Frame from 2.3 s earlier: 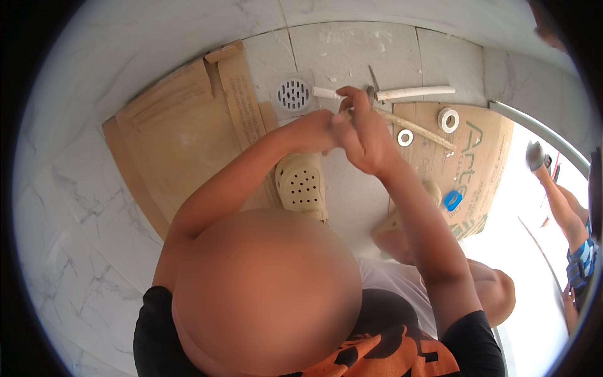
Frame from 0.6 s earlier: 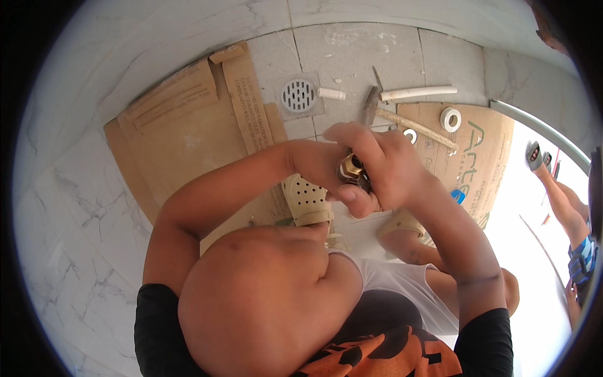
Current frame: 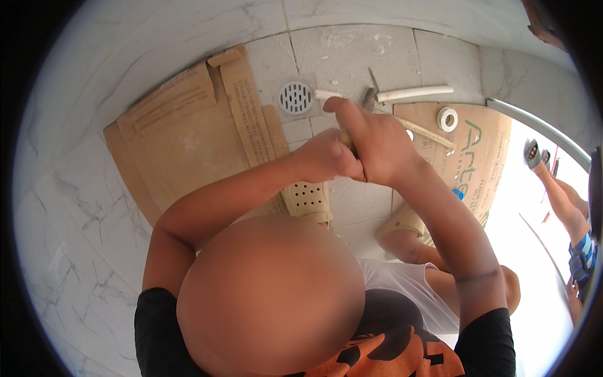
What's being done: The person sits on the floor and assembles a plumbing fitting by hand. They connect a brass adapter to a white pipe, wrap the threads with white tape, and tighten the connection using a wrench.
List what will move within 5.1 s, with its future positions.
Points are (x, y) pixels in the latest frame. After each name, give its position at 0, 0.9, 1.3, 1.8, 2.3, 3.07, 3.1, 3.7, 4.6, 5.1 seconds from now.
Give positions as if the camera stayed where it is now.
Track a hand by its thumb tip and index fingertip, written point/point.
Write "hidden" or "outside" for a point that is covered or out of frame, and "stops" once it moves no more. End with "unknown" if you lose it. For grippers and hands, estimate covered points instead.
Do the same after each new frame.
chrome angle valve: hidden hidden hidden (321, 96) (316, 162) (309, 150) (308, 150) (320, 148) (334, 147) (329, 125)
brass adapter: (346, 139) hidden hidden (345, 76) (349, 154) (340, 129) (340, 129) (334, 115) (340, 104) (344, 99)
left hand: (360, 169)/(357, 163) (340, 116)/(331, 107) (333, 104)/(323, 92) (330, 109)/(326, 96) (340, 183)/(346, 179) (344, 162)/(328, 170) (344, 161)/(328, 168) (340, 137)/(329, 146) (352, 154)/(345, 156) (341, 121)/(348, 122)
right hand: (326, 149)/(332, 106) (319, 92)/(340, 89) (309, 75)/(337, 77) (323, 63)/(351, 67) (325, 179)/(336, 122) (312, 140)/(338, 122) (312, 139)/(339, 122) (319, 107)/(342, 110) (356, 134)/(350, 115) (354, 132)/(365, 119)

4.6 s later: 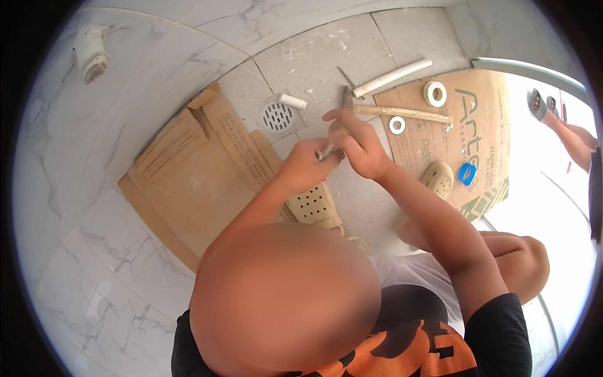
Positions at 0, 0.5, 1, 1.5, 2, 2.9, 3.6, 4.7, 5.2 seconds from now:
chrome angle valve: (323, 154) (308, 136) (297, 129) (295, 139) (284, 132) (299, 121) (311, 120) (299, 119) (294, 118)
brass adapter: (313, 113) (315, 107) (302, 113) (301, 131) (278, 136) (314, 102) (329, 109) (288, 92) (283, 90)
white thread tape roll: (434, 93) (434, 93) (434, 93) (434, 93) (434, 93) (434, 93) (434, 93) (329, 93) (331, 102)
left hand: (342, 156)/(337, 160) (318, 129)/(327, 127) (310, 121)/(317, 101) (317, 137)/(320, 113) (304, 131)/(306, 111) (314, 119)/(301, 105) (323, 115)/(315, 119) (316, 106)/(315, 100) (314, 103)/(312, 94)
right hand: (336, 137)/(328, 120) (338, 135)/(348, 119) (311, 147)/(316, 115) (314, 148)/(317, 117) (310, 147)/(311, 115) (323, 120)/(330, 92) (348, 111)/(353, 94) (336, 107)/(333, 75) (332, 114)/(331, 76)

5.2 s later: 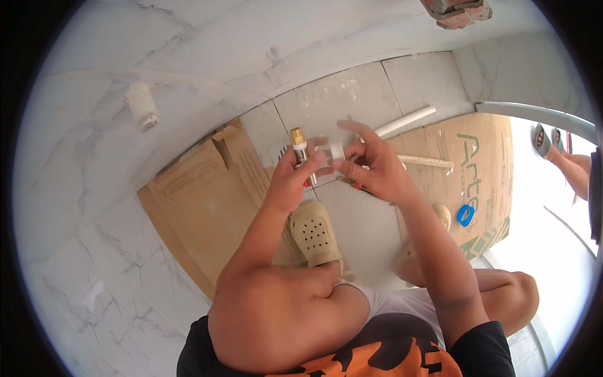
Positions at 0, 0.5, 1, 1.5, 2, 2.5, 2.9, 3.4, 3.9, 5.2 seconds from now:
chrome angle valve: (304, 162) (310, 166) (309, 164) (304, 161) (308, 166) (300, 162) (306, 159) (315, 170) (284, 187) (278, 248)
brass adapter: (297, 137) (305, 138) (302, 139) (287, 139) (294, 144) (292, 140) (300, 138) (310, 144) (301, 154) (283, 214)
white thread tape roll: (335, 154) (334, 155) (345, 141) (325, 145) (319, 149) (335, 134) (346, 126) (431, 127) hidden (447, 145)
left hand: (322, 152)/(322, 141) (322, 148)/(325, 153) (330, 157)/(321, 155) (318, 153)/(309, 147) (323, 162)/(318, 152) (326, 161)/(314, 151) (328, 161)/(318, 156) (308, 154)/(324, 156) (291, 169)/(299, 172) (297, 259)/(275, 253)
right hand: (335, 164)/(338, 128) (333, 174)/(333, 131) (349, 139)/(350, 117) (331, 160)/(333, 121) (330, 169)/(318, 126) (331, 152)/(350, 104) (344, 141)/(359, 107) (423, 136)/(423, 123) (422, 131)/(421, 128) (342, 192)/(343, 180)

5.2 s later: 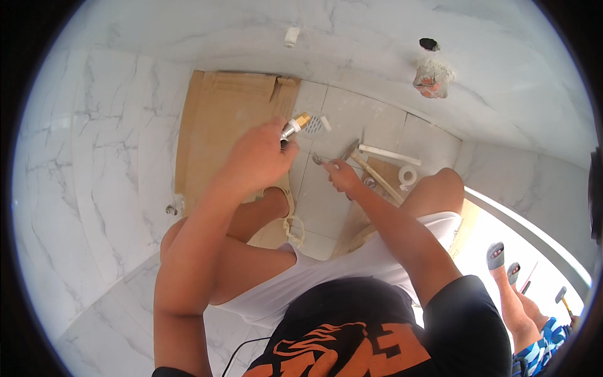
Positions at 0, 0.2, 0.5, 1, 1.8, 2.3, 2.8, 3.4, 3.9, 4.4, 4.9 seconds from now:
chrome angle valve: (286, 133) (294, 128) (306, 116) (295, 125) (317, 158) (322, 158) hidden hidden (320, 200) (323, 189) (318, 174)
brass adapter: (302, 120) (311, 115) (326, 104) (307, 118) hidden hidden hidden hidden hidden hidden hidden
red and black wrench: (332, 170) (327, 159) (342, 154) (336, 142) (369, 134) (371, 140) (373, 209) (359, 214) (348, 220) (353, 219) (344, 194)
left hand: (292, 143)/(281, 138) (297, 136)/(288, 131) (316, 120)/(303, 112) (297, 132)/(292, 120) (310, 164)/(302, 156) (312, 165)/(312, 157) (336, 223)/(328, 215) (311, 199)/(314, 193) (307, 208)/(305, 204) (309, 201)/(308, 198) (297, 182)/(293, 171)
right hand: (325, 168)/(330, 164) (326, 150)/(318, 150) (343, 132)/(328, 133) (331, 153)/(344, 131) (334, 170)/(335, 149) (334, 168)/(334, 152) (348, 222)/(351, 220) (332, 205)/(337, 206) (321, 212)/(325, 216) (328, 204)/(332, 205) (309, 173)/(315, 162)

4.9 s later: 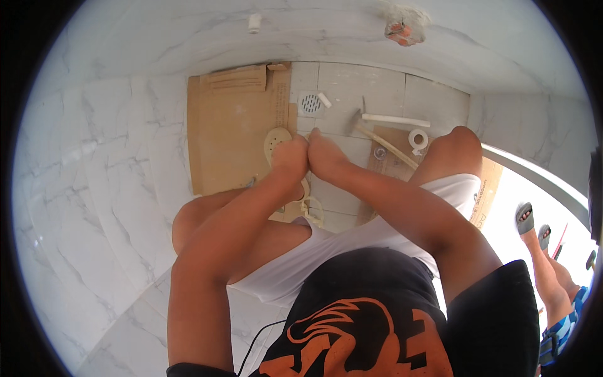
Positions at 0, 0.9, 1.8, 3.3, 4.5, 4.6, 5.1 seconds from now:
chrome angle valve: (319, 149) (302, 121) (314, 120) (311, 138) (314, 139) (313, 140) (312, 125)
brass adapter: hidden (311, 112) (323, 122) hidden hidden hidden hidden
red and black wrench: (349, 166) (320, 119) (363, 145) stops
left hand: (301, 161)/(297, 151) (312, 134)/(302, 136) (305, 124)/(306, 118) (309, 146)/(304, 140) (313, 140)/(312, 133) (311, 142)/(311, 136) (318, 132)/(313, 132)
right hand: (311, 150)/(317, 139) (318, 129)/(319, 103) (337, 121)/(337, 131) (317, 135)/(327, 122) (322, 138)/(324, 125) (323, 139)/(323, 126) (329, 135)/(330, 122)

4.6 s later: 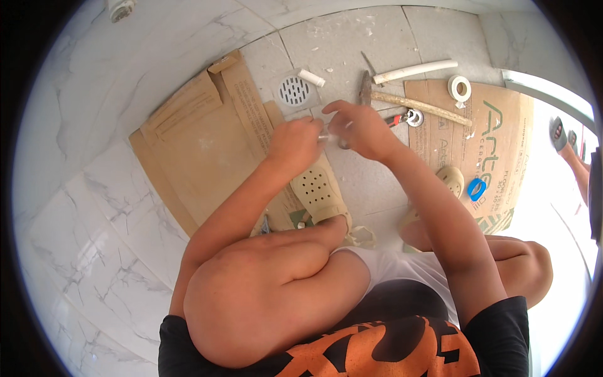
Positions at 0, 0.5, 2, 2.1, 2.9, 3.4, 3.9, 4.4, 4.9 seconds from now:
chrome angle valve: (321, 138) (309, 118) (302, 123) (302, 124) (307, 98) (296, 97) (297, 96) stops
left hand: (320, 142)/(316, 133) (323, 125)/(313, 126) (299, 107)/(312, 120) (301, 107)/(312, 121) (312, 106)/(309, 110) (310, 96)/(295, 94) stops
right hand: (336, 132)/(327, 114) (341, 123)/(335, 104) (319, 105)/(328, 87) (320, 103)/(330, 87) (323, 97)/(333, 83) (323, 90)/(336, 73) (312, 87)/(329, 73) (318, 84)/(337, 73) (312, 88)/(332, 75)

